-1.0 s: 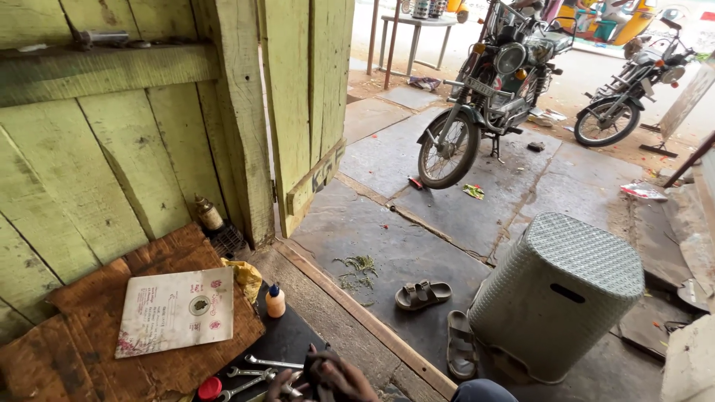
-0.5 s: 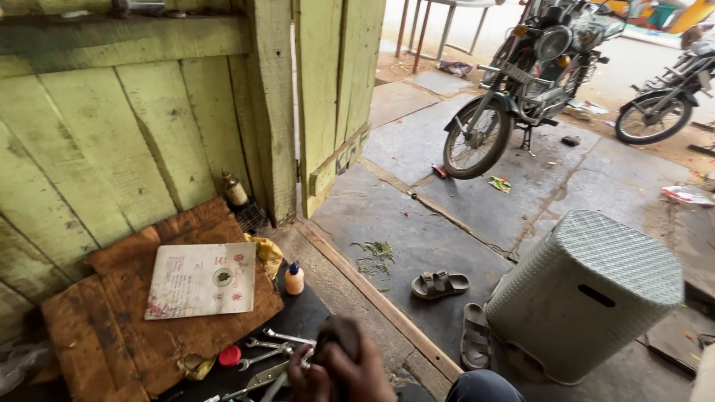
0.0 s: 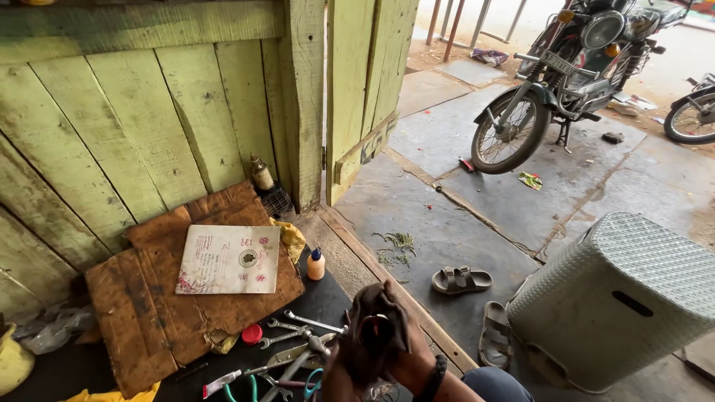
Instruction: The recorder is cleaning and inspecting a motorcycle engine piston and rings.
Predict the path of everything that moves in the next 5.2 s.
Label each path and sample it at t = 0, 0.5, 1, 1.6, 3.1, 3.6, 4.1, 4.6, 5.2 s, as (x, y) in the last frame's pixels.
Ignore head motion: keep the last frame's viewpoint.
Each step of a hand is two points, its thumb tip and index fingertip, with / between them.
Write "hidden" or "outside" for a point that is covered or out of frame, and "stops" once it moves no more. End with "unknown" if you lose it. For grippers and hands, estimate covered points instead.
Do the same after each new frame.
dark brown rag: (372, 333) (349, 329) (345, 333) (332, 339) (343, 342) (322, 364) (314, 363) (337, 333) (383, 284)
metal engine piston: (377, 328) hidden hidden hidden hidden (277, 354) (273, 342) (311, 360) (313, 349)
left hand: (349, 398)/(344, 377) (304, 328)/(310, 311) (348, 338)/(344, 322) (335, 347)/(326, 329) (319, 334)/(329, 340) (298, 336)/(283, 340) (236, 348)/(257, 354) (294, 330)/(319, 330) (290, 324)/(319, 320)
right hand: (390, 286)/(362, 304) (378, 302)/(352, 303) (369, 320)/(355, 304) (333, 364)/(338, 312) (350, 321)/(342, 322) outside/(312, 333) (322, 386)/(311, 347) (353, 322)/(336, 314) (434, 271)/(395, 262)

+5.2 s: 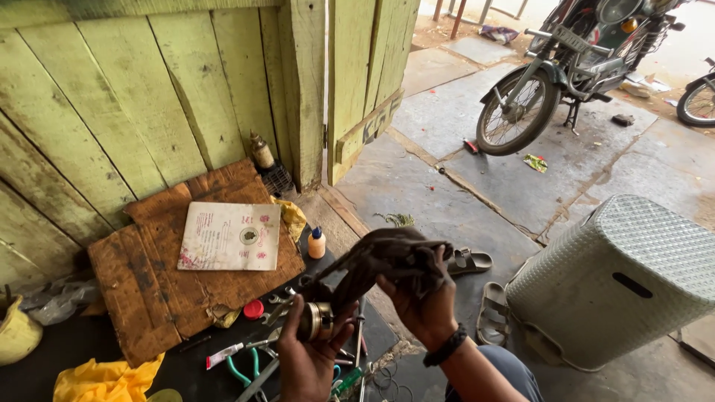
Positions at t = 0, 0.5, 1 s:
dark brown rag: (388, 259) (393, 285) (378, 322)
metal engine piston: (317, 320) (300, 324) (277, 319)
left hand: (295, 296)/(323, 293) (288, 300)/(299, 300) (259, 296)/(275, 300)
right hand: (440, 247)/(400, 237) (429, 248)/(416, 249) (370, 312)/(365, 299)

